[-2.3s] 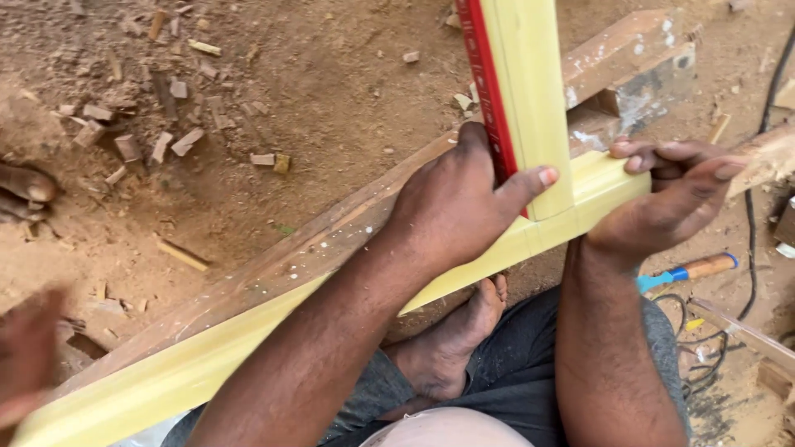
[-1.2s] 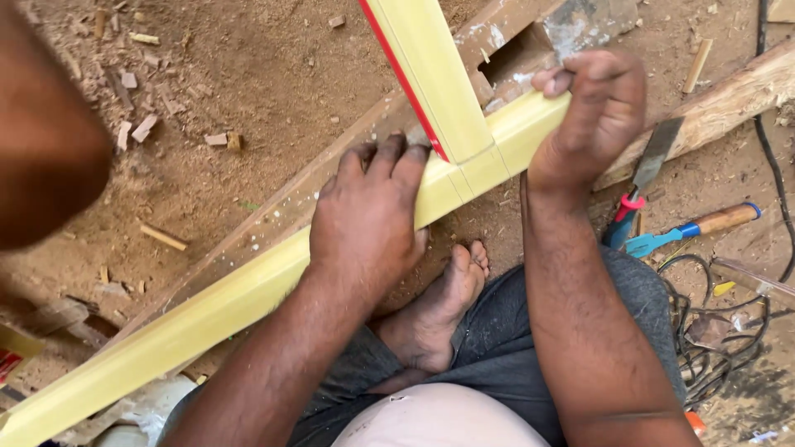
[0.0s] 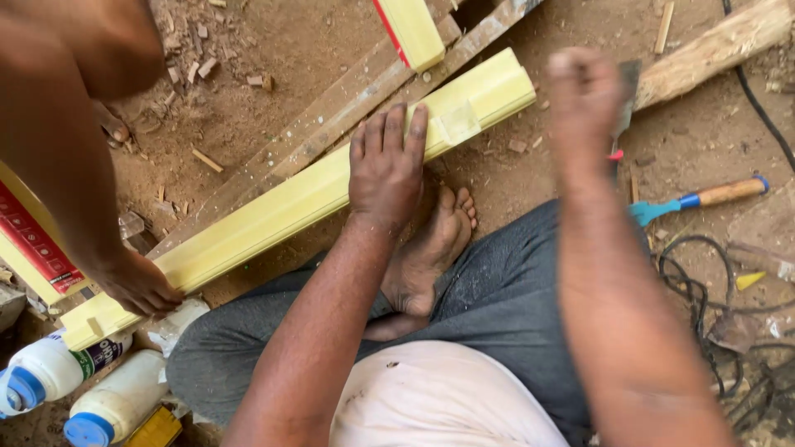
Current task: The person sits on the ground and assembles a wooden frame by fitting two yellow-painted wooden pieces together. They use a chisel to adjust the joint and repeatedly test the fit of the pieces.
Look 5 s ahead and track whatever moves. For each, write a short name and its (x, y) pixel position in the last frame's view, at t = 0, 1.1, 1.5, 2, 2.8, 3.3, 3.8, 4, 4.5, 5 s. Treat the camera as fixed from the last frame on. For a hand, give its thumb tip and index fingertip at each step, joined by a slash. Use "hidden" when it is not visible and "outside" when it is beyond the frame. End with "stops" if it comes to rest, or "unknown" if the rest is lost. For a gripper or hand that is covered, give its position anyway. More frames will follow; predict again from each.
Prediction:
long yellow notched wooden rail: (298, 205) (277, 204) (266, 208) (268, 206) (269, 194) (266, 201) (263, 206) (270, 198) (261, 205) (250, 207)
chisel with red and blue handle: (620, 137) (494, 195) (496, 195) (486, 187) (481, 153) (481, 167) (482, 164) (474, 138) (475, 158) (479, 146)
left hand: (398, 153)/(414, 106) (398, 148)/(392, 82) (384, 132)/(389, 79) (385, 133)/(388, 77) (389, 126)/(387, 64) (387, 134)/(387, 72) (388, 141)/(381, 69) (387, 138)/(386, 77) (378, 127)/(381, 72) (383, 136)/(371, 67)
right hand: (554, 54)/(556, 58) (510, 248)/(515, 202) (507, 249)/(511, 203) (497, 238)/(496, 193) (494, 207)/(489, 164) (489, 213)/(484, 170) (487, 208)/(482, 166) (484, 193)/(476, 153) (479, 205)/(471, 165) (491, 204)/(493, 159)

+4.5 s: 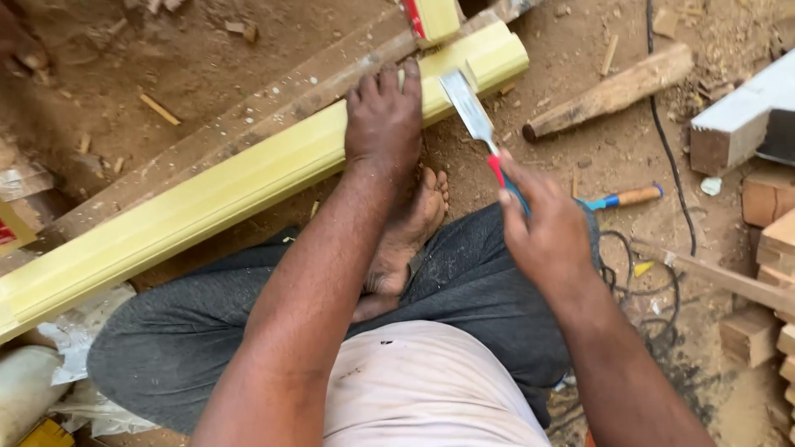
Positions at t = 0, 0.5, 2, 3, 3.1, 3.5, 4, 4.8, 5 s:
long yellow notched wooden rail: (252, 178) (242, 178) (255, 154) (252, 148) (254, 148) (269, 135) (276, 138) (269, 146) (270, 144)
chisel with red and blue handle: (492, 150) (496, 139) (524, 75) stops
yellow wooden piece with red edge: (434, 17) (434, 17) (434, 17) (423, 4) (425, 6) (433, 16) (437, 9) stops
left hand: (390, 112)/(404, 57) (397, 120)/(400, 49) (408, 109)/(403, 39) (400, 120)/(404, 60) (407, 121)/(410, 54) (401, 110)/(423, 15) (414, 108)/(457, 19) (405, 108)/(451, 32) (411, 107)/(456, 29)
right hand: (505, 191)/(501, 154) (518, 191)/(524, 150) (492, 23)/outside (404, 17)/outside unknown

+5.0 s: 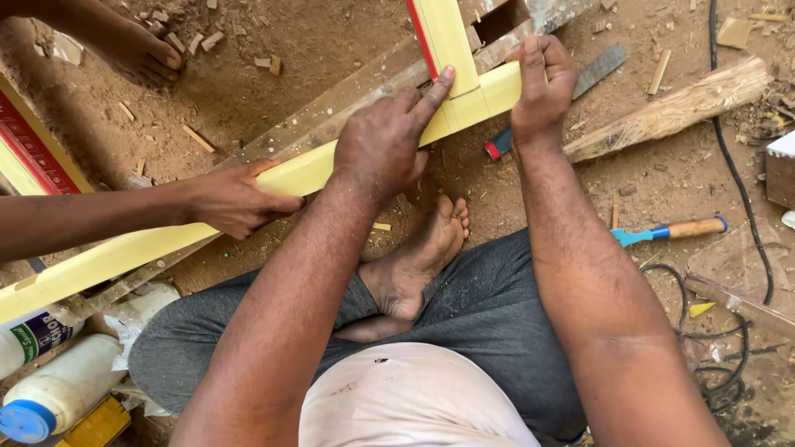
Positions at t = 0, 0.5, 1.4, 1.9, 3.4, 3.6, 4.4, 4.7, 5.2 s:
long yellow notched wooden rail: (273, 186) (274, 187) (272, 192) (267, 214) (272, 214) (271, 214) (278, 300) (295, 289) (293, 285)
chisel with red and blue handle: (559, 101) (559, 101) (555, 104) (581, 167) (463, 222) (464, 226) (583, 401) (530, 416) (526, 416)
left hand: (417, 144)/(453, 68) (422, 148)/(453, 72) (413, 152)/(422, 60) (402, 132)/(418, 90) (404, 157)/(411, 112) (404, 159)/(410, 113) (479, 314)/(452, 230) (478, 323)/(470, 247) (481, 358)/(462, 243)
right hand: (532, 40)/(518, 65) (532, 42)/(516, 59) (522, 107)/(589, 79) (572, 207)/(573, 171) (472, 263)/(478, 216) (474, 266)/(478, 219) outside/(591, 395) outside/(546, 419) outside/(538, 416)

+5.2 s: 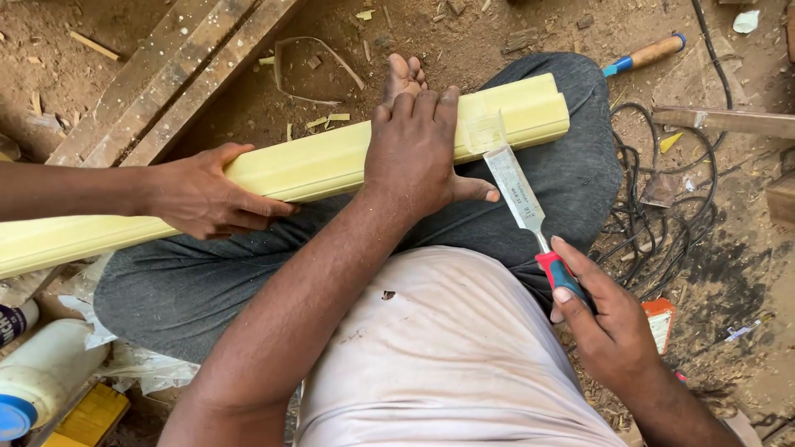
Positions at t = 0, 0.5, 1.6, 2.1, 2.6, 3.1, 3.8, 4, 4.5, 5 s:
chisel with red and blue handle: (544, 247) (555, 240) (546, 241) (538, 238) (532, 235) (534, 247) (528, 237) (515, 218) (520, 224) (524, 253)
left hand: (491, 203)/(447, 86) (499, 201)/(443, 91) (495, 193)/(445, 89) (492, 187)/(447, 88) (490, 184)/(451, 89) (493, 197)/(447, 89) (488, 184)/(450, 89) (484, 174)/(452, 88) (485, 173)/(452, 87) (502, 200)/(449, 87)
right hand: (559, 292)/(556, 244) (580, 288)/(568, 237) (563, 285)/(554, 237) (553, 280)/(546, 234) (542, 278)/(540, 233) (550, 293)/(545, 246) (540, 284)/(535, 236) (522, 263)/(523, 216) (528, 271)/(527, 222) (532, 301)/(534, 251)

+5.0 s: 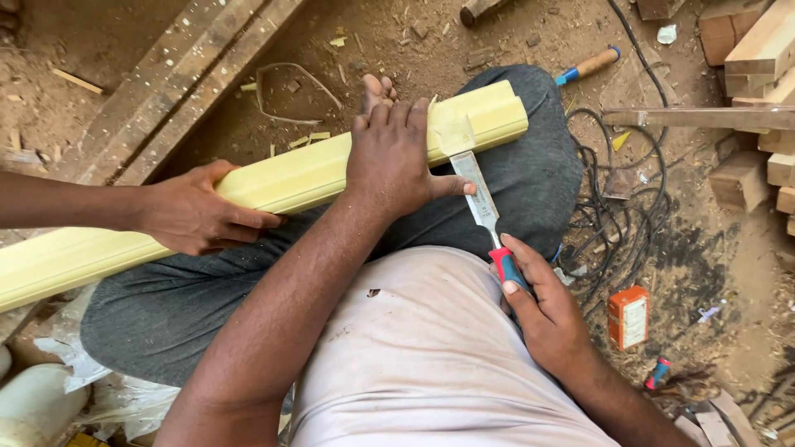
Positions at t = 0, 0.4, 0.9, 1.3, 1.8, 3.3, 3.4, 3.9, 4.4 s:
long yellow notched wooden rail: (255, 192) (253, 191) (254, 190) (249, 189) (250, 192) (226, 184) (226, 184) (190, 106) (206, 64)
chisel with red and blue handle: (497, 242) (497, 239) (498, 238) (498, 234) (495, 231) (581, 171) (571, 172) hidden hidden
left hand: (473, 195)/(417, 98) (475, 189)/(417, 97) (477, 187)/(418, 96) (476, 185)/(418, 97) (474, 178)/(416, 93) (447, 179)/(436, 139) (410, 168)/(400, 108) (317, 79)/(308, 11) (307, 39)/outside
right hand: (508, 285)/(506, 240) (506, 281)/(503, 235) (509, 281)/(506, 235) (506, 275)/(502, 231) (504, 272)/(500, 229) (566, 188)/(562, 185) (562, 182)/(565, 176) outside outside

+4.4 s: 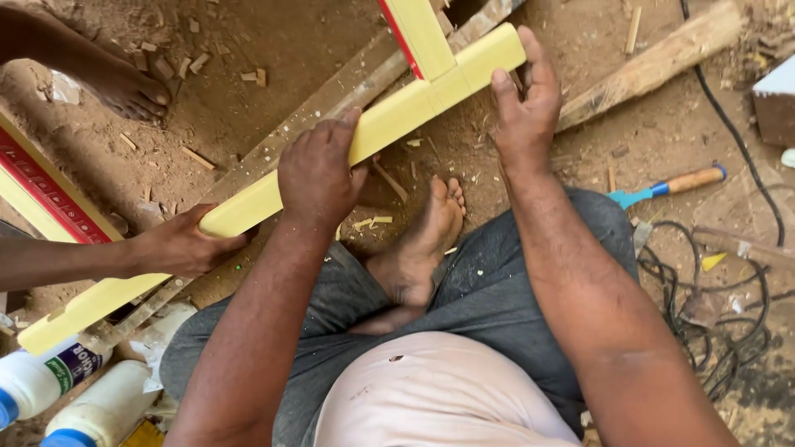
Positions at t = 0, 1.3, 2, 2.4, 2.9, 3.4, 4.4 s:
long yellow notched wooden rail: (273, 194) (243, 192) (235, 186) (235, 180) (231, 173) (226, 195) (201, 314)
left hand: (364, 167)/(352, 107) (362, 165)/(346, 104) (358, 164)/(344, 101) (358, 163)/(344, 100) (358, 162)/(343, 99) (352, 156)/(332, 92) (206, 442)/outside
right hand: (498, 69)/(524, 30) (441, 66)/(506, 8) (431, 58)/(487, 16) (440, 48)/(489, 12) (475, 25)/(489, 1) (434, 39)/outside unknown

